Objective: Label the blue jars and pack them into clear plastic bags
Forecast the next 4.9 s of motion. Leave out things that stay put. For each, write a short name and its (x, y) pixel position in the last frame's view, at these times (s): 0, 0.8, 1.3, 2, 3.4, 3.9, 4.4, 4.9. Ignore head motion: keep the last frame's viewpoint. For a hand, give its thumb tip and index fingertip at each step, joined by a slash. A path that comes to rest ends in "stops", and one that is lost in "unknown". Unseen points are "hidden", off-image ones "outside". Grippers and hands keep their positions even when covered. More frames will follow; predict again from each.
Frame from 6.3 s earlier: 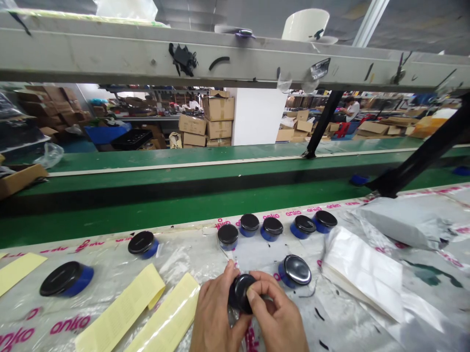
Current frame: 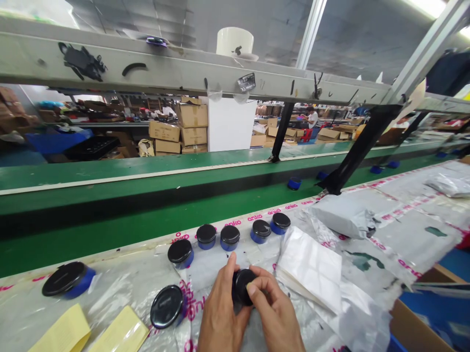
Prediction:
blue jar with black lid: (244, 286) (243, 286) (241, 286) (242, 285) (233, 285) stops
left hand: (241, 299)/(234, 256) (241, 296)/(232, 257) (241, 296)/(232, 256) (241, 299)/(231, 254) (233, 314)/(251, 313) (215, 312)/(237, 298) (173, 265)/(169, 237) (176, 270)/(176, 233)
right hand: (250, 288)/(248, 296) (249, 284)/(247, 293) (250, 284)/(247, 292) (246, 276)/(248, 275) (230, 305)/(236, 313) (220, 300)/(221, 317) (249, 241)/(245, 244) (216, 242)/(213, 242)

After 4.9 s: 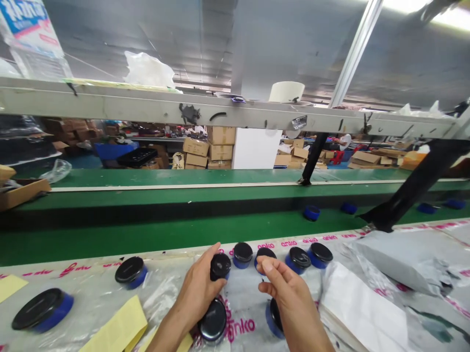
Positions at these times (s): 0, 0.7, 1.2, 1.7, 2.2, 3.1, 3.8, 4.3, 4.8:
left hand: (218, 280)/(218, 244) (220, 270)/(207, 238) (221, 276)/(205, 238) (221, 268)/(199, 238) (220, 269)/(202, 238) (222, 273)/(205, 241) stops
right hand: (267, 259)/(257, 260) (237, 258)/(232, 257) (234, 253)/(227, 249) (227, 259)/(219, 253) (220, 260)/(218, 270) (221, 263)/(218, 271) (223, 263)/(220, 275) (224, 262)/(220, 269) (224, 264)/(219, 276)

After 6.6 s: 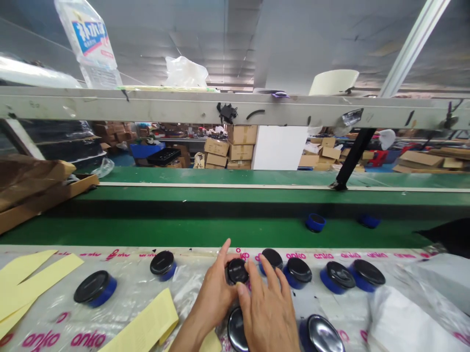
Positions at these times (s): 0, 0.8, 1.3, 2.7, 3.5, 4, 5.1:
blue jar with black lid: (236, 272) (243, 266) stops
left hand: (241, 283)/(230, 240) (247, 273)/(252, 262) (243, 273)/(262, 287) (271, 274)/(268, 237) (257, 258)/(255, 233) (241, 243)/(239, 229) (244, 245)/(243, 232)
right hand: (241, 284)/(240, 264) (266, 256)/(261, 248) (246, 270)/(244, 275) (280, 251)/(280, 260) (276, 253)/(274, 261) (274, 254)/(274, 260) (267, 250)/(271, 254)

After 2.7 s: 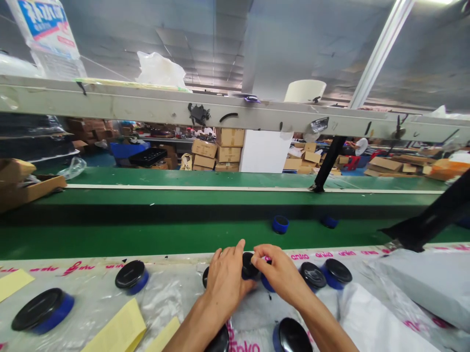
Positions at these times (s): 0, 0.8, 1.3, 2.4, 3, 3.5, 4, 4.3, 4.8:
left hand: (248, 282)/(247, 243) (234, 266)/(233, 240) (218, 252)/(217, 236) (220, 253)/(220, 240) (220, 254)/(222, 241) (225, 257)/(226, 244) (233, 262)/(236, 250) (234, 264)/(236, 251) (247, 276)/(265, 284)
right hand: (256, 258)/(256, 267) (253, 260)/(251, 268) (251, 260)/(251, 267) (245, 257)/(250, 261) (248, 250)/(253, 257) (277, 279)/(276, 254) (280, 278)/(276, 247) (284, 292)/(261, 259) (274, 272)/(263, 246)

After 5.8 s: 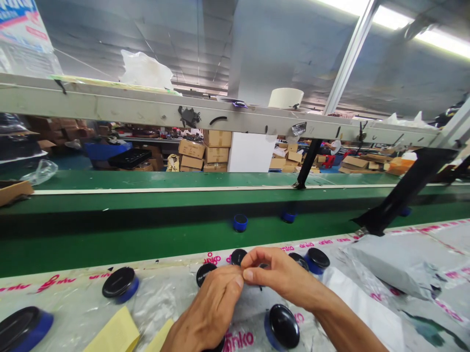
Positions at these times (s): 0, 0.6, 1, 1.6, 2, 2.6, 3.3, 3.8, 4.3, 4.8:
left hand: (234, 283)/(246, 279) (234, 280)/(249, 285) (234, 280)/(247, 279) (237, 269)/(247, 260) (251, 281)/(261, 243) (265, 283)/(267, 242) (234, 254)/(235, 242) (232, 254)/(234, 244) (233, 256)/(235, 246) (236, 257)/(238, 248)
right hand: (245, 273)/(245, 274) (244, 274)/(246, 278) (243, 273)/(249, 279) (263, 243)/(263, 252) (278, 256)/(279, 267) (273, 257)/(276, 268) (268, 259)/(272, 268) (268, 262)/(274, 269) (267, 262)/(270, 269) (265, 263)/(270, 266)

